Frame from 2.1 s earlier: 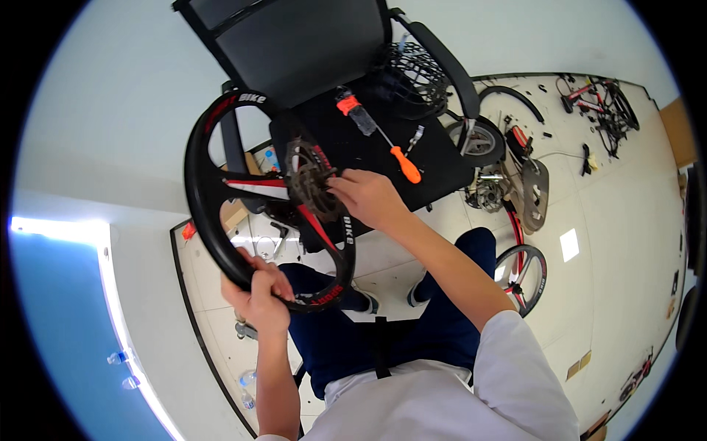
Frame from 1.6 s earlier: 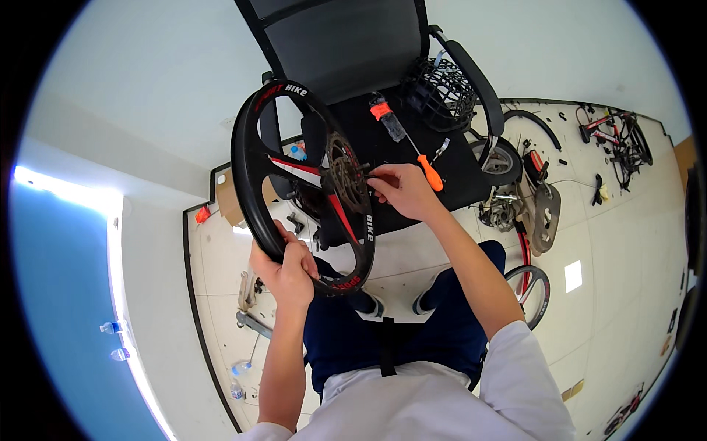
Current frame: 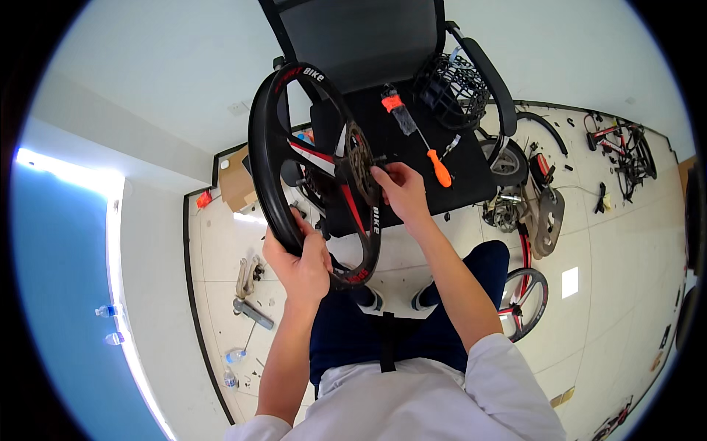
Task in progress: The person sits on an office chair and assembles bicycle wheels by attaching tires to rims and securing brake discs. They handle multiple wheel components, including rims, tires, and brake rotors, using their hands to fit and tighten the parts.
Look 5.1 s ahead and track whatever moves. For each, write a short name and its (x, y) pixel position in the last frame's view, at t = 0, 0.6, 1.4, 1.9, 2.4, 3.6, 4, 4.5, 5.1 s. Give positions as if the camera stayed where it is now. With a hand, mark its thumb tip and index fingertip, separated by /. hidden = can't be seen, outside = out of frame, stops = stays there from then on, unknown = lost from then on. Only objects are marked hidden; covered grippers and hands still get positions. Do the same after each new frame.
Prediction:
black and red three-spoke rim with brake disc: (335, 169) (337, 165) (321, 140) stops
small gray wheel with thick black tire and brake disc: (505, 162) (505, 162) (505, 162) (505, 162) (505, 162) (505, 162) (505, 162) (510, 159) (627, 174)
thin black hex key: (376, 168) (382, 175) (440, 195) (419, 194) (397, 252) (530, 294) (500, 328) (500, 340) (564, 285)
left hand: (313, 231)/(307, 223) (310, 219)/(305, 208) (258, 163)/(256, 157) (253, 178)/(254, 177) (379, 277)/(376, 264) (444, 274)/(441, 275) (504, 210)/(498, 198) (508, 175)/(502, 166) (591, 166)/(593, 160)
right hand: (375, 170)/(378, 175) (382, 180)/(383, 175) (439, 195)/(433, 197) (417, 198)/(415, 193) (422, 240)/(411, 251) (540, 280)/(534, 287) (509, 316)/(504, 322) (508, 331)/(504, 337) (573, 277)/(564, 285)

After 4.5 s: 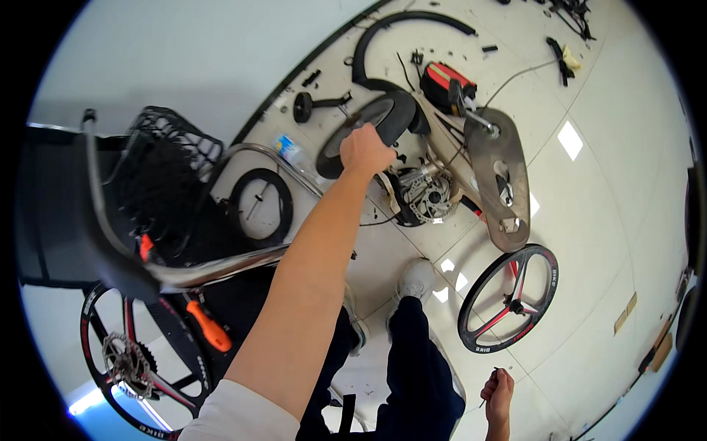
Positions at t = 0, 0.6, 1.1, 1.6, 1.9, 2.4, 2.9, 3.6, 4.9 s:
small gray wheel with thick black tire and brake disc: (367, 130) hidden outside (144, 417) (140, 413) (136, 414) (146, 413) (165, 412) (175, 416)
thin black hex key: (489, 388) (508, 435) (216, 440) (176, 397) (183, 413) (180, 398) (193, 409) (215, 425) (223, 426)
right hand: (500, 368)/(495, 381) (530, 424)/(510, 432) outside/(220, 438) (181, 403)/(178, 395) (171, 400)/(180, 413) (169, 384)/(175, 397) (181, 395)/(187, 407) (203, 409)/(211, 422) (218, 416)/(220, 428)

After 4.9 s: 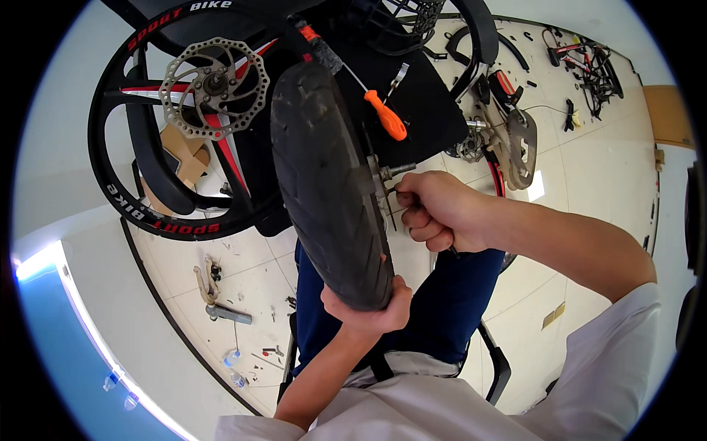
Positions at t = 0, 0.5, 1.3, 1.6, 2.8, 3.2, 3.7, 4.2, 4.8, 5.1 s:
small gray wheel with thick black tire and brake disc: (334, 185) (340, 183) (338, 176) (345, 175) (300, 173) (306, 172) (325, 178) (346, 184) (343, 185) (332, 178)
thin black hex key: (414, 200) (403, 207) (395, 191) (431, 250) hidden (378, 196) (424, 256) (434, 265) (436, 262) (420, 232)
left hand: (392, 279)/(378, 258) (401, 275)/(382, 253) (387, 263)/(380, 248) (385, 256)/(384, 251) (321, 248)/(314, 225) (336, 252)/(327, 234) (367, 265)/(355, 248) (392, 274)/(379, 255) (393, 272)/(380, 253) (377, 264)/(363, 246)
right hand: (400, 192)/(415, 200) (402, 187)/(414, 196) (399, 180)/(402, 212) (396, 178)/(400, 206) (365, 166)/(378, 202) (371, 168)/(391, 200) (388, 180)/(409, 202) (404, 193)/(417, 210) (401, 186)/(409, 215) (385, 184)/(390, 212)

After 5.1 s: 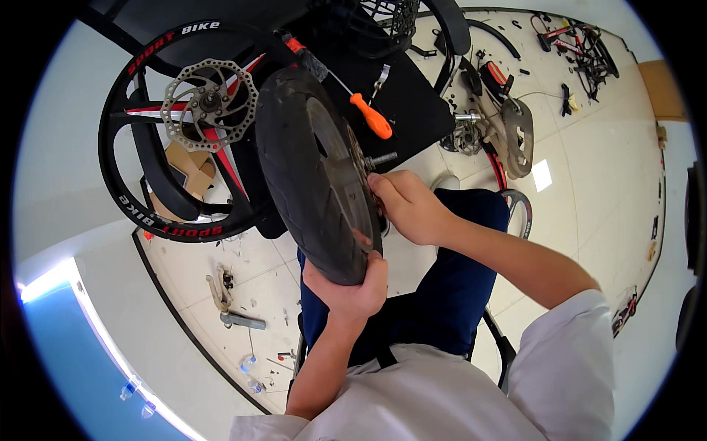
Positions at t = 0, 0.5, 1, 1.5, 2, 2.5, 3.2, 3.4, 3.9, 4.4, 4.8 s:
small gray wheel with thick black tire and brake disc: (320, 176) (293, 176) (302, 168) (304, 168) (301, 165) (308, 170) (321, 187) (336, 197) (320, 166) (322, 211) (329, 218)
thin black hex key: (409, 222) (379, 178) (406, 181) (415, 195) (364, 178) (366, 176) (378, 183) (371, 189) (416, 243) (399, 222) (387, 206)
left hand: (368, 254)/(354, 237) (321, 254)/(307, 226) (328, 255)/(305, 217) (331, 255)/(308, 216) (326, 256)/(306, 218) (347, 264)/(322, 227) (381, 285)/(354, 245) (308, 252)/(326, 215) (352, 281)/(335, 225) (380, 314)/(356, 271) (405, 314)/(376, 276)
right hand: (371, 178)/(380, 205) (378, 191)/(387, 191) (415, 180)/(414, 203) (419, 177)/(408, 188) (374, 177)/(368, 181) (373, 180)/(369, 189) (385, 183)/(382, 197) (381, 194)/(379, 206) (381, 163)/(388, 191) (382, 203)/(391, 221) (389, 207)/(390, 233)

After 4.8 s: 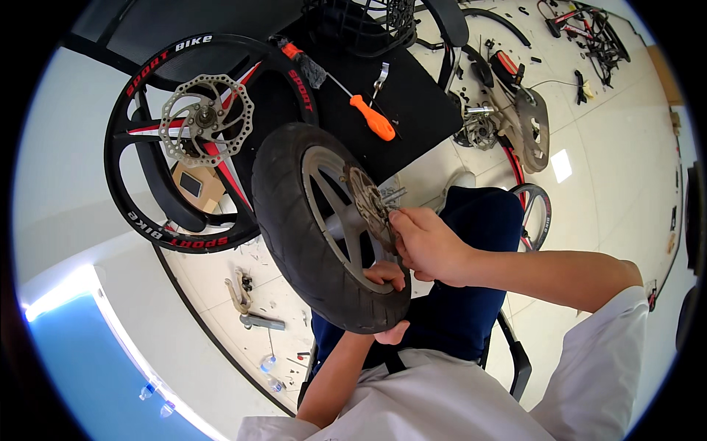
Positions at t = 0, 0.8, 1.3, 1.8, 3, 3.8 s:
small gray wheel with thick black tire and brake disc: (331, 226) (337, 212) (329, 204) (328, 200) (310, 203) (433, 198)
thin black hex key: (390, 213) (396, 264) (399, 295) (406, 294) (410, 189) (537, 222)
left hand: (409, 323)/(380, 284) (411, 310)/(387, 273) (393, 296)/(376, 263) (377, 286)/(368, 250) (279, 272)/(318, 238) (464, 285)/(456, 266)
right hand: (392, 213)/(394, 241) (394, 201)/(401, 220) (382, 192)/(391, 211) (376, 186)/(386, 207) (415, 172)/(437, 204) (543, 217)/(544, 243)

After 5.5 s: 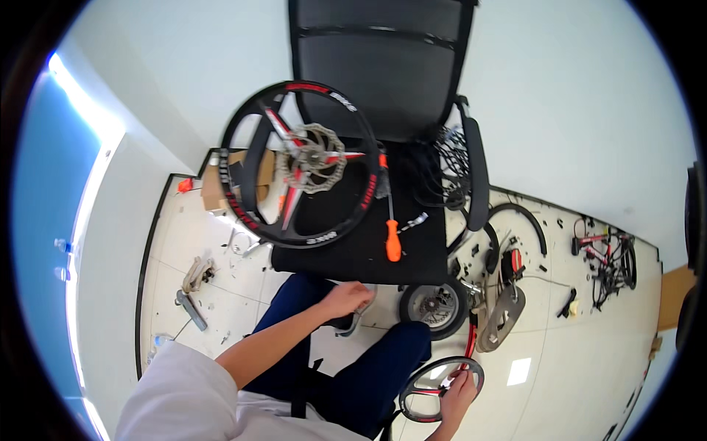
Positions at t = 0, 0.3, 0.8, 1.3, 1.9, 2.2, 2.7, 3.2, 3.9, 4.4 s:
black and red three-spoke rim with brake disc: (305, 161) (305, 161) (287, 174) (282, 224) (291, 251) (293, 269) (296, 275) (296, 276) (343, 290) (308, 277)
thin black hex key: (453, 376) (445, 373) (404, 329) (346, 271) (347, 284) (341, 278) (340, 290) (335, 342) (350, 318) (360, 300)
left hand: (373, 294)/(369, 297) (238, 225)/(230, 225) (231, 195)/(228, 205) (261, 313)/(243, 305) (223, 279)/(226, 272) (233, 323)/(238, 313) (238, 346)/(244, 331) (250, 360)/(251, 342) (323, 398)/(302, 369) (299, 378)/(280, 354)
right hand: (465, 371)/(455, 376) (449, 376)/(445, 376) (395, 334)/(400, 339) (350, 269)/(340, 286) (353, 281)/(346, 298) (345, 277)/(337, 292) (345, 286)/(336, 300) (349, 292)/(341, 308) (369, 305)/(370, 322) (363, 291)/(361, 312)

